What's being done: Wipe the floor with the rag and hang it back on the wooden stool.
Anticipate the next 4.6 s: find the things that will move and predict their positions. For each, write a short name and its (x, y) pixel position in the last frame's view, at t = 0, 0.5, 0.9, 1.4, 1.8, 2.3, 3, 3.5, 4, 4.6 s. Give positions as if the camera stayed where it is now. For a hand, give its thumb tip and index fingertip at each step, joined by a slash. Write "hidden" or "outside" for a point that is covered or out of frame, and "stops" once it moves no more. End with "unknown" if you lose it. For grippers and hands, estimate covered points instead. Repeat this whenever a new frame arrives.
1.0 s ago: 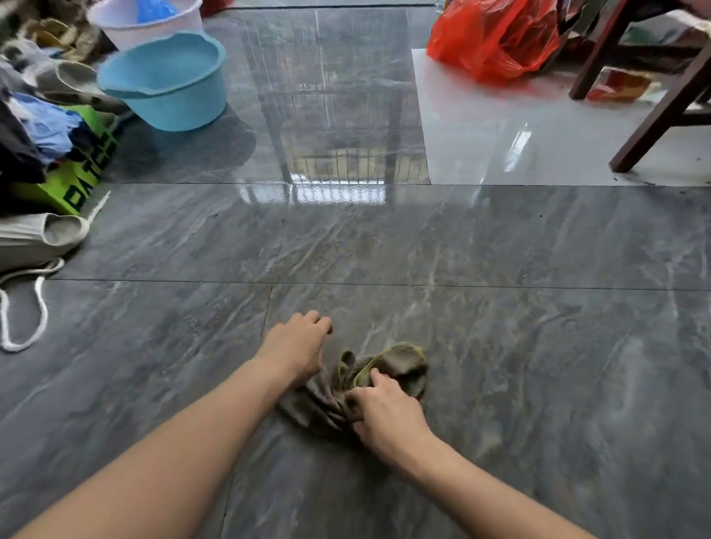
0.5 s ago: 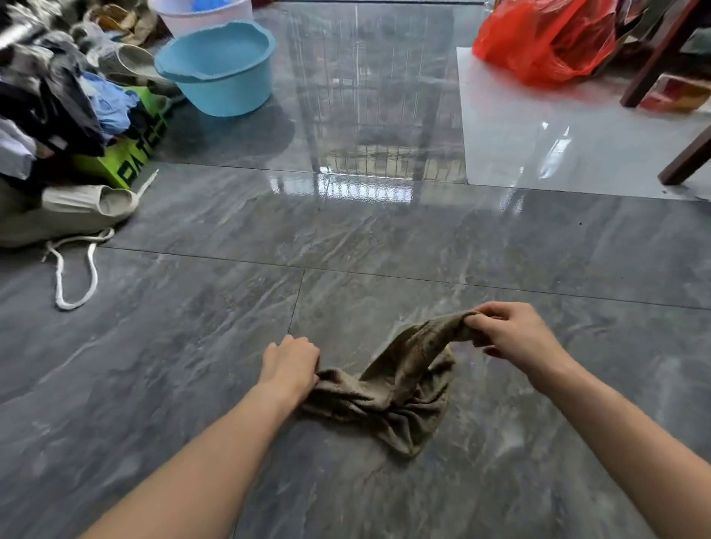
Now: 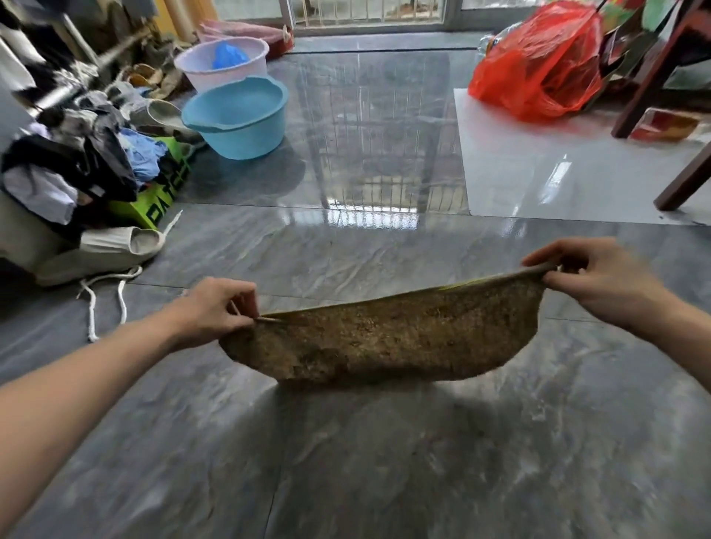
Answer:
olive-brown rag with yellow trim: (389, 337) (398, 272) (395, 389) (395, 350) (392, 355) (392, 353) (384, 340) (414, 203) hidden hidden
left hand: (247, 326)/(248, 323) (246, 303)/(250, 298) (272, 465)/(276, 459) (287, 325)/(287, 325) (295, 341)/(292, 335) (296, 340)/(293, 338) (329, 325)/(315, 313) (407, 139)/(399, 127) unknown
right hand: (542, 278)/(524, 269) (560, 279)/(561, 273) (555, 467)/(550, 451) (510, 325)/(517, 322) (500, 332)/(500, 324) (492, 337)/(497, 330) (444, 306)/(459, 297) (408, 91)/(440, 76) unknown

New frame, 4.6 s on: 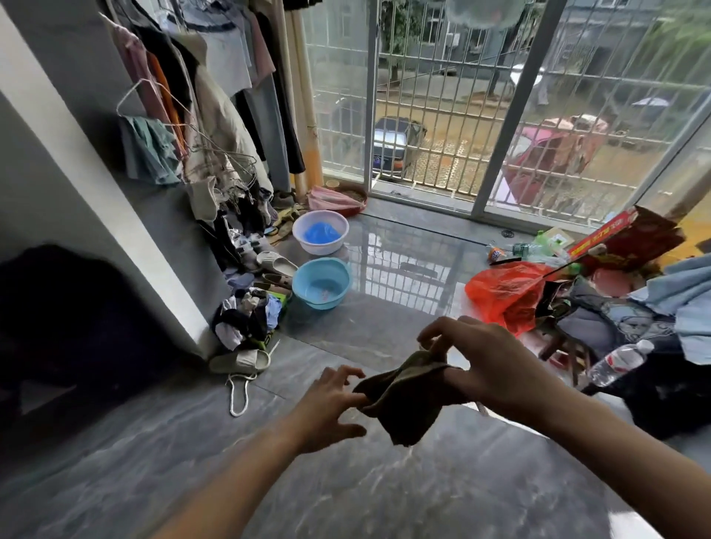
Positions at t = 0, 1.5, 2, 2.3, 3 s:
olive-brown rag with yellow trim: (409, 398) outside outside outside outside
left hand: (368, 429)/(371, 406) outside outside outside outside
right hand: (440, 374)/(420, 342) (37, 354)/(43, 348) outside outside outside

